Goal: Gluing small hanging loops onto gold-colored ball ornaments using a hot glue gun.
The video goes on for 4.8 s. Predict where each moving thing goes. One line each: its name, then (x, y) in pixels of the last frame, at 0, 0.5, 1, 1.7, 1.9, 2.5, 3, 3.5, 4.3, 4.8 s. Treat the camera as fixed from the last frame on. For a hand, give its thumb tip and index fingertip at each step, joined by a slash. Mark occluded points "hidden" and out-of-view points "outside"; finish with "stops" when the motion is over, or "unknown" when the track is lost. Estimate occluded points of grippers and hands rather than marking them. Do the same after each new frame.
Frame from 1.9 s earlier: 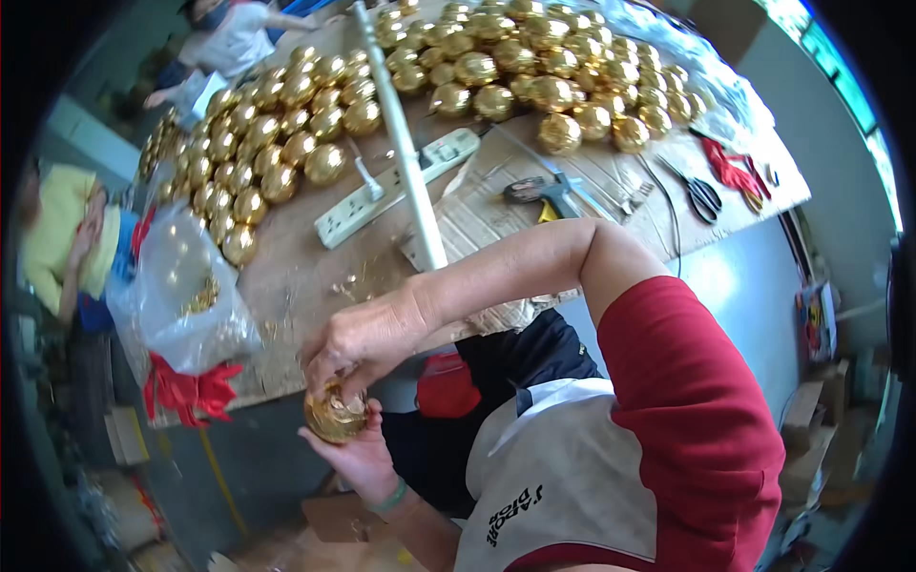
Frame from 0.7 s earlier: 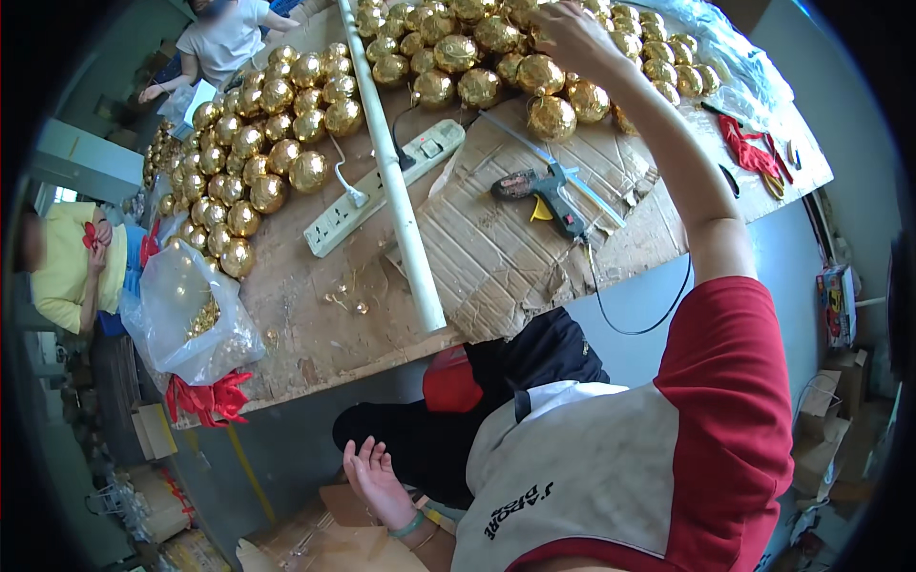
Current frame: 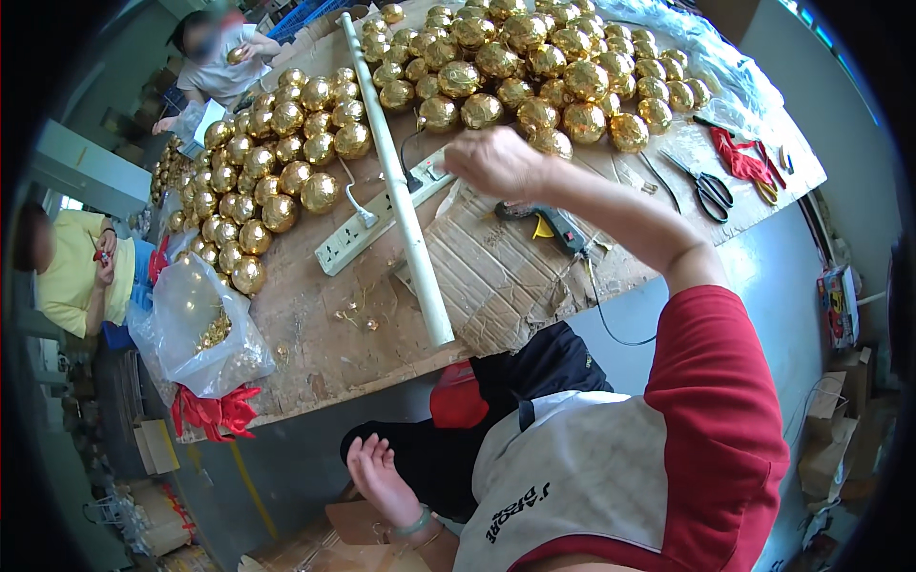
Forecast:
gold ball ornament: (249, 275) (249, 275) (249, 275) (249, 275) (249, 275) (249, 275) (249, 275) (268, 263) (347, 374) (348, 386)
hot glue gun: (550, 220) (550, 220) (550, 220) (550, 220) (550, 220) (550, 220) (538, 198) (566, 207) (431, 311) (433, 339)
left hand: (357, 454)/(358, 436) (459, 388)/(449, 381) (388, 543)/(393, 538) (348, 490)/(325, 483) (421, 407)/(362, 379) (394, 527)/(362, 518) (276, 273)/(237, 276) (288, 255)/(250, 265) (390, 371)/(311, 366) (388, 382)/(314, 377)
right hand: (443, 172)/(469, 172) (454, 447)/(450, 424) (462, 149)/(442, 137) (402, 197)/(401, 199) (406, 422)/(400, 414) (537, 268)/(517, 244) (562, 226)/(580, 215) (578, 229)/(590, 216) (462, 347)/(435, 318) (475, 372)/(429, 339)

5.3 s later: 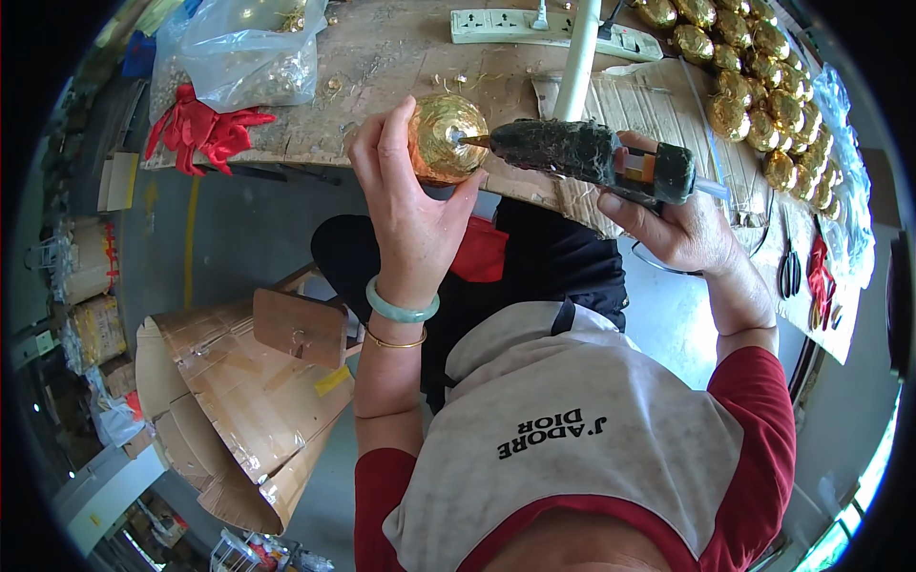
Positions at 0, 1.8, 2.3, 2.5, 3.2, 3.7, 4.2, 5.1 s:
gold ball ornament: hidden (408, 275) (403, 282) (390, 286) (380, 257) (364, 156) (353, 103) (343, 108)
hot glue gun: (590, 156) (695, 148) hidden hidden hidden hidden hidden (679, 145)
small gold hanging loop with cap: hidden hidden (447, 79) (447, 79) (417, 29) (425, 29) (446, 6) (407, 91)
right hand: (599, 218)/(587, 140) (699, 148)/(683, 161) (523, 72)/(521, 58) (450, 78)/(448, 65) (420, 36)/(418, 33) (434, 33)/(428, 25) (456, 15)/(446, 9) (437, 88)/(418, 77)

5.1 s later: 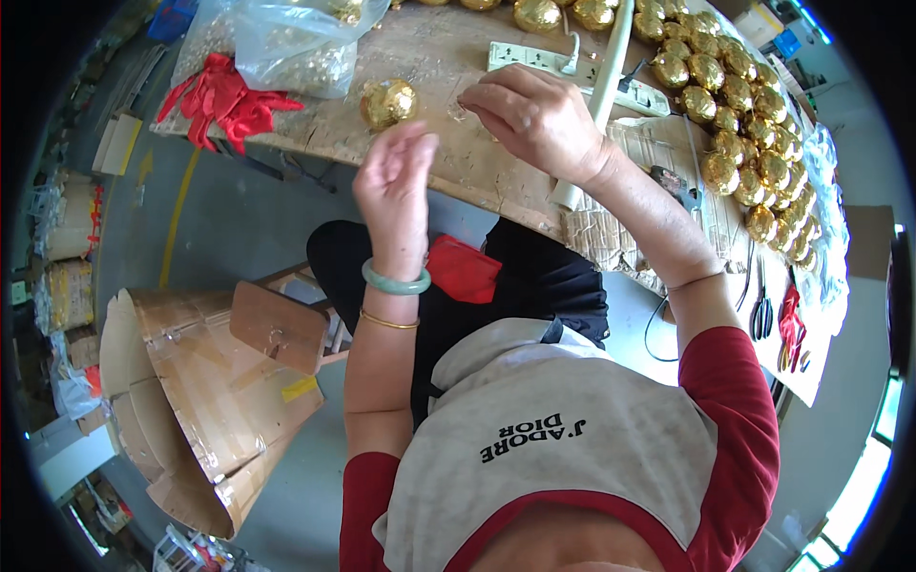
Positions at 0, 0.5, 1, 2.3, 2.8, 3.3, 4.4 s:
small gold hanging loop with cap: (458, 106) (445, 139) (453, 153) (453, 173) (434, 176) (430, 165) (510, 119)
left hand: (422, 137)/(415, 125) (436, 144)/(435, 133) (439, 158)/(438, 144) (447, 171)/(439, 164) (430, 182)/(420, 173) (438, 179)/(422, 150) (399, 116)/(348, 94)
right hand: (481, 109)/(468, 96) (470, 146)/(455, 129) (461, 165)/(453, 133) (470, 183)/(455, 160) (467, 171)/(458, 154) (460, 167)/(449, 150) (527, 121)/(519, 112)

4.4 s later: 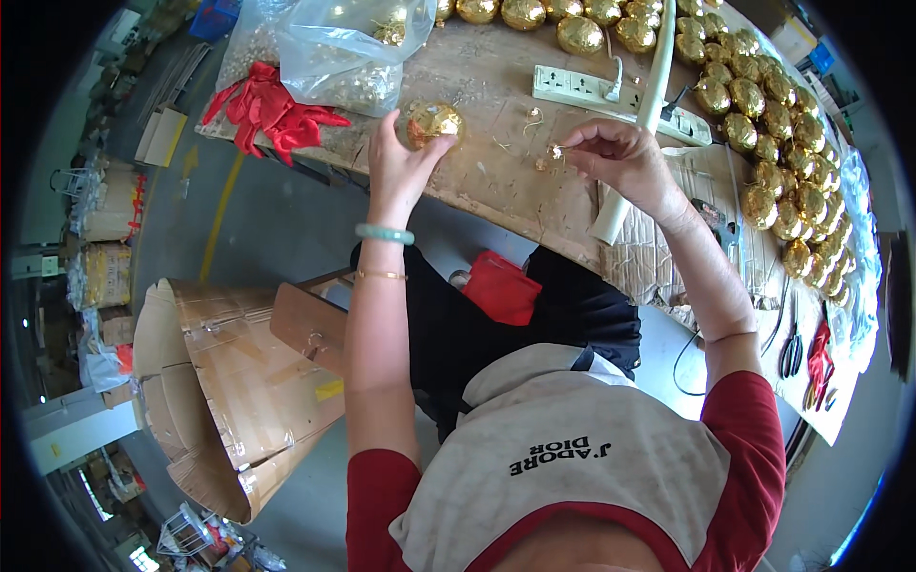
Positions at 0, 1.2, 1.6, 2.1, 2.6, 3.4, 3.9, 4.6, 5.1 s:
gold ball ornament: (432, 127) (513, 217) (517, 232) (516, 222) (498, 267) (487, 247) (480, 233) (468, 241) (466, 241)
small gold hanging loop with cap: (554, 152) (539, 212) (536, 226) (537, 217) (525, 255) (506, 236) (501, 220) (487, 232) (494, 232)
left hand: (446, 138)/(395, 112) (535, 242)/(495, 168) (535, 257)/(502, 181) (525, 254)/(499, 178) (519, 289)/(492, 218) (518, 271)/(473, 194) (516, 248)/(465, 184) (513, 252)/(438, 196) (504, 246)/(440, 201)
right hand: (571, 154)/(563, 143) (566, 212)/(558, 197) (562, 224)/(550, 211) (569, 233)/(558, 215) (532, 263)/(537, 254) (517, 242)/(498, 219) (509, 233)/(500, 211) (500, 248)/(488, 217) (508, 236)/(497, 221)

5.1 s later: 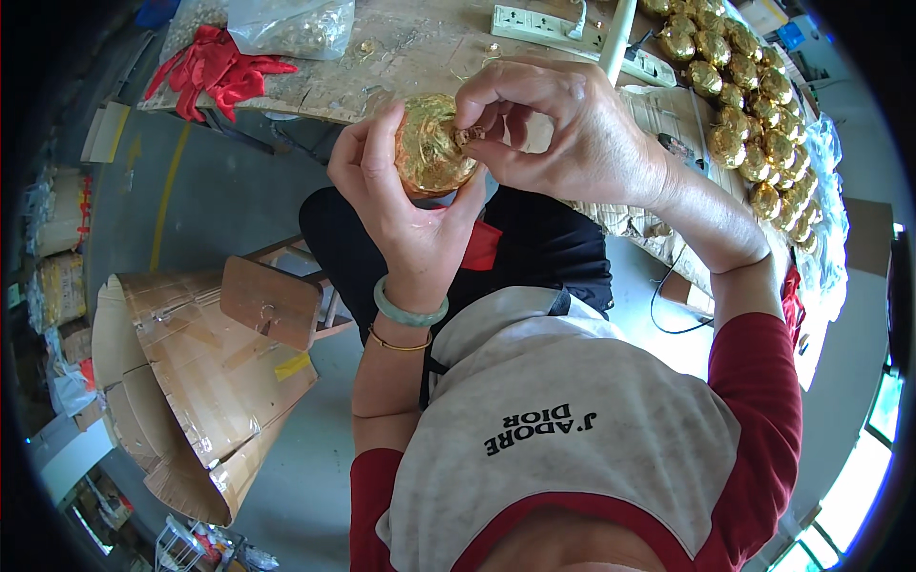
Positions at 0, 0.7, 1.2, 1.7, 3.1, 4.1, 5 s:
gold ball ornament: (434, 144) (438, 136) (448, 137) (454, 135) (494, 153) (510, 134) (474, 116)
small gold hanging loop with cap: (465, 136) (462, 132) (469, 131) (423, 95) (502, 137) (501, 101) hidden
left hand: (472, 163)/(402, 103) (480, 160)/(403, 96) (481, 163)/(415, 97) (447, 163)/(412, 94) (498, 195)/(449, 100) (480, 152)/(456, 94) (471, 155)/(430, 98)
right hand: (480, 142)/(468, 121) (478, 114)/(459, 109) (480, 124)/(465, 115) (534, 103)/(511, 83) (519, 133)/(495, 121) (515, 117)/(483, 92) (496, 119)/(488, 98)

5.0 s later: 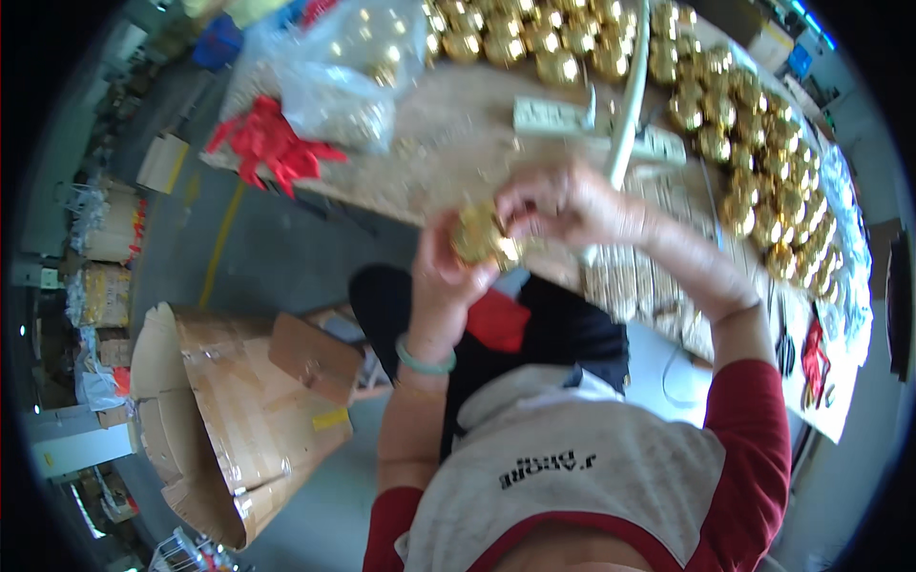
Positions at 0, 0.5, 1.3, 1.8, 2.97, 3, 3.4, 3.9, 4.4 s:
gold ball ornament: (485, 239) (489, 213) (777, 168) (774, 167) hidden hidden hidden hidden hidden
gold ball ornament: (461, 44) (461, 44) (461, 44) (461, 44) (461, 44) (469, 49) (475, 43) (450, 145) (454, 236)
left hand: (489, 262)/(459, 208) (469, 241)/(452, 187) (416, 226)/(405, 209) (404, 215)/(394, 200) (473, 71)/(463, 35) (473, 71)/(466, 35) (479, 64)/(466, 27) (414, 153)/(447, 124) (431, 260)/(436, 208)
right hand: (509, 232)/(502, 215) (502, 262)/(485, 164) (760, 175)/(786, 153) (705, 236)/(716, 217) (615, 287)/(618, 260) (616, 288)/(619, 261) (617, 288)/(619, 261) (656, 271)/(662, 250) (682, 264)/(698, 266)

